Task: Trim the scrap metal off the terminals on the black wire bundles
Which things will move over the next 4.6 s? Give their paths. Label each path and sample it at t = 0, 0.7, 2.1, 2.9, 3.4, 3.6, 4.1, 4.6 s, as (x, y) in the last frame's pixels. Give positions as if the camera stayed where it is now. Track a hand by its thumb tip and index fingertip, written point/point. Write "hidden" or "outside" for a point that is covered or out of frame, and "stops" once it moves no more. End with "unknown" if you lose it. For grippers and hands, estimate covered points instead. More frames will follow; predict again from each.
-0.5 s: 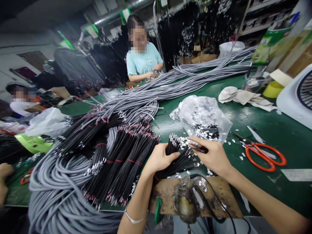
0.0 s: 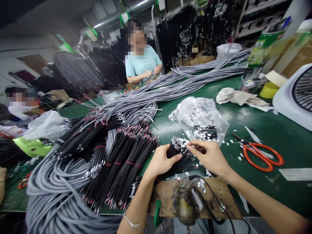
black wire bundle with metal terminals: (176, 160) (168, 157) (173, 159) (175, 161) (166, 156) stops
left hand: (182, 154)/(180, 153) (182, 151)/(177, 154) (185, 156)/(184, 157) (189, 163)/(188, 167) (181, 151)/(177, 154) stops
right hand: (188, 146)/(186, 147) (191, 148)/(186, 138) (190, 150)/(185, 152) (192, 145)/(187, 142) (189, 153)/(183, 147) (190, 153)/(183, 150) stops

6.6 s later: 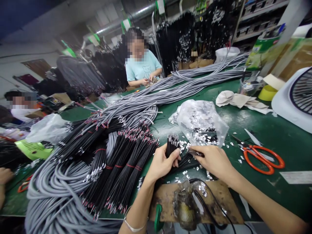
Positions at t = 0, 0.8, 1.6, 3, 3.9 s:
black wire bundle with metal terminals: (173, 154) (168, 159) (173, 163) (169, 156) (170, 160)
left hand: (180, 149)/(179, 155) (181, 156)/(176, 158) (189, 163)/(185, 166) (179, 152)/(178, 156) (182, 156)/(181, 165)
right hand: (195, 153)/(189, 149) (188, 156)/(182, 150) (188, 156)/(185, 154) (188, 153)/(182, 145) (189, 154)/(182, 153)

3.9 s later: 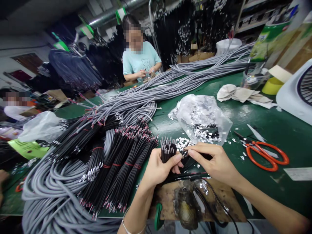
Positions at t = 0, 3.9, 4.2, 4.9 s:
black wire bundle with metal terminals: (170, 157) (161, 145) stops
small dark snips: (199, 154) hidden hidden (190, 135)
black smartphone: hidden outside outside (192, 228)
left hand: (182, 154)/(182, 162) outside outside/(174, 213) outside/(207, 214)

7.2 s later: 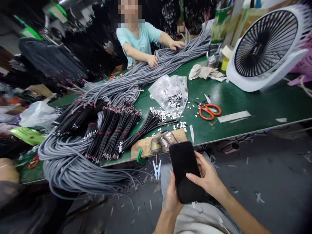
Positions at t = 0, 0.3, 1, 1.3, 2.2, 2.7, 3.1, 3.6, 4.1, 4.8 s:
black smartphone: (187, 172) (187, 171) (184, 170) (186, 170) (189, 169) (186, 168) (185, 166) stops
left hand: (174, 170)/(187, 167) (174, 170)/(188, 166) (172, 168)/(185, 164) (174, 167)/(186, 164) (175, 167)/(187, 163) (174, 165)/(187, 162) (172, 163)/(184, 160) stops
right hand: (187, 170)/(189, 150) (190, 166)/(189, 150) (183, 181)/(188, 149) (191, 169)/(192, 149) (198, 165)/(190, 157) unknown

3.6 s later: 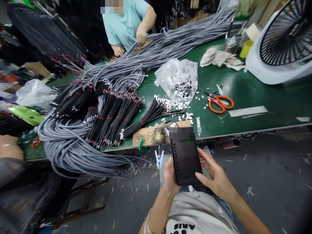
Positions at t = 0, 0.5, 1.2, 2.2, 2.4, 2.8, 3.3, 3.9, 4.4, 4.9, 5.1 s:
black smartphone: (186, 157) (187, 156) (187, 156) (191, 155) (190, 156) (192, 160) (192, 162) (189, 161) stops
left hand: (173, 156)/(184, 153) (174, 156)/(185, 154) (173, 155)/(185, 152) (178, 158)/(188, 154) (176, 159)/(187, 154) (175, 162)/(188, 156) stops
right hand: (197, 170)/(197, 148) (199, 174)/(197, 148) (198, 171)/(199, 148) (189, 168)/(199, 144) (196, 165)/(202, 144) (201, 160)/(201, 145) (200, 155)/(195, 142) (200, 168)/(201, 149) (191, 172)/(198, 148) (194, 161)/(198, 148) (195, 160)/(198, 148)

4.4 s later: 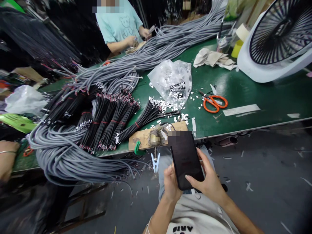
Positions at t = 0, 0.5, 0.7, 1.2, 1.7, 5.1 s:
black smartphone: (187, 161) (188, 163) (187, 163) (187, 163) (186, 163) (188, 181)
left hand: (173, 164)/(183, 159) (174, 166)/(184, 159) (173, 165)/(184, 157) (173, 165)/(183, 158) (179, 174)/(182, 155) (181, 173)/(195, 174)
right hand: (190, 173)/(196, 148) (192, 161)/(196, 148) (193, 161)/(195, 149) (195, 163)/(197, 150) (195, 168)/(196, 151) unknown

